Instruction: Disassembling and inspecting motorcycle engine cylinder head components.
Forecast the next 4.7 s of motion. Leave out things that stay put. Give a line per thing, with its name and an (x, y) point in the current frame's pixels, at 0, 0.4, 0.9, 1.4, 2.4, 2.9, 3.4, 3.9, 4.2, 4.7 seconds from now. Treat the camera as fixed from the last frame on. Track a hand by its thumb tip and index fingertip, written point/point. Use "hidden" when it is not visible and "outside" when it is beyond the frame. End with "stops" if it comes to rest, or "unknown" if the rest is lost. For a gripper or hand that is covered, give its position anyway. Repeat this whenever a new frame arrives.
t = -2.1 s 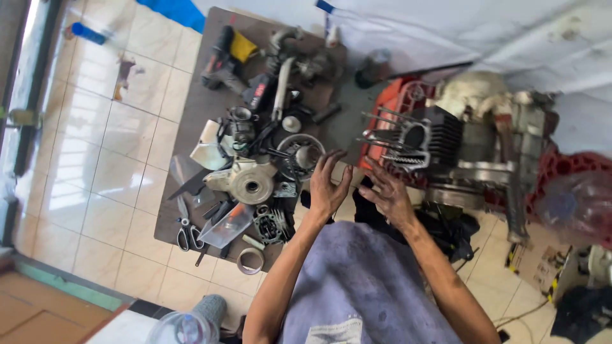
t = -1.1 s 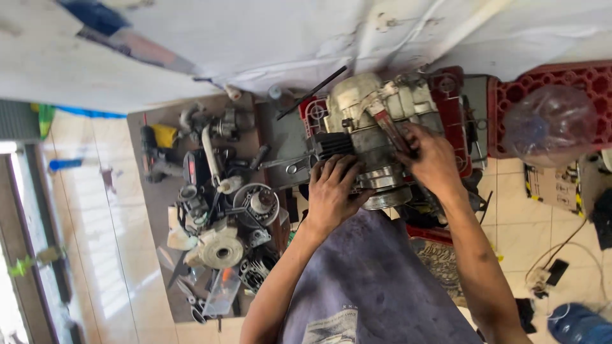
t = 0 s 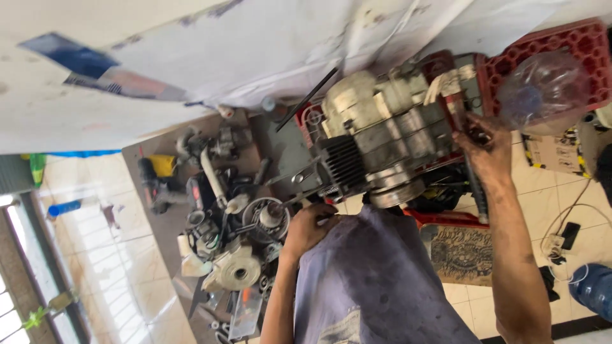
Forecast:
claw hammer with red and black handle: (466, 143) (502, 118) (446, 107) (443, 101) (433, 105) (418, 102) stops
left hand: (335, 217)/(331, 208) (330, 201)/(318, 191) (329, 200)/(319, 193) (315, 206)/(307, 197) (314, 199)/(312, 194) (307, 198)/(302, 195) (318, 194)/(315, 187) (316, 195)/(314, 192) (329, 205)/(315, 187) (331, 201)/(318, 186)
right hand: (455, 134)/(467, 113) (484, 116)/(490, 95) (438, 101)/(444, 87) (447, 92)/(452, 76) (442, 74)/(444, 57) (435, 74)/(436, 56) (429, 73)/(432, 57) (431, 76)/(433, 59) (385, 114)/(379, 97) (328, 182)/(305, 163)

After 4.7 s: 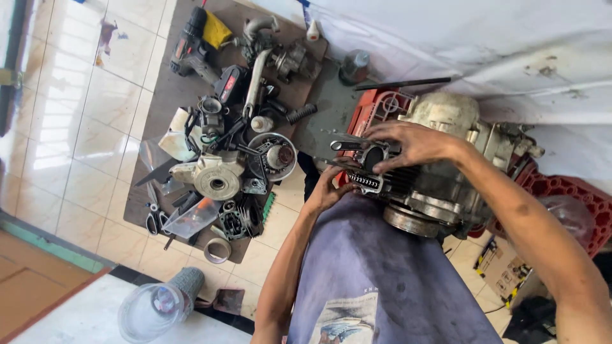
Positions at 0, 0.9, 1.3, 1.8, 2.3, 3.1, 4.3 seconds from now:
left hand: (357, 185)/(356, 164) (353, 179)/(348, 163) (361, 186)/(354, 161) (363, 183)/(357, 165) (353, 170)/(354, 162) (354, 170)/(352, 161) (352, 183)/(356, 167)
right hand: (380, 169)/(367, 137) (374, 128)/(369, 122) (376, 137)/(374, 123) (384, 134)/(381, 130) (381, 132)/(380, 130) (378, 129)/(376, 130) (377, 129)/(372, 132)

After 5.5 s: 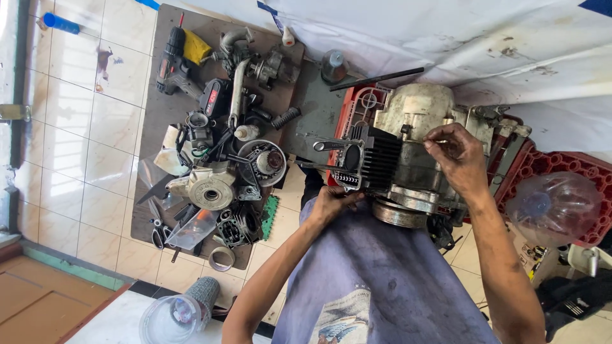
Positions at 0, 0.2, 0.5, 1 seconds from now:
small thin metal pin: (435, 142) (434, 145) (442, 147) (488, 156)
left hand: (361, 197)/(359, 196) (364, 194)/(361, 194) (338, 201)/(333, 195) (346, 165)/(338, 128)
right hand: (426, 145)/(430, 138) (425, 148)/(429, 141) (436, 150)/(441, 144) (480, 157)/(488, 153)

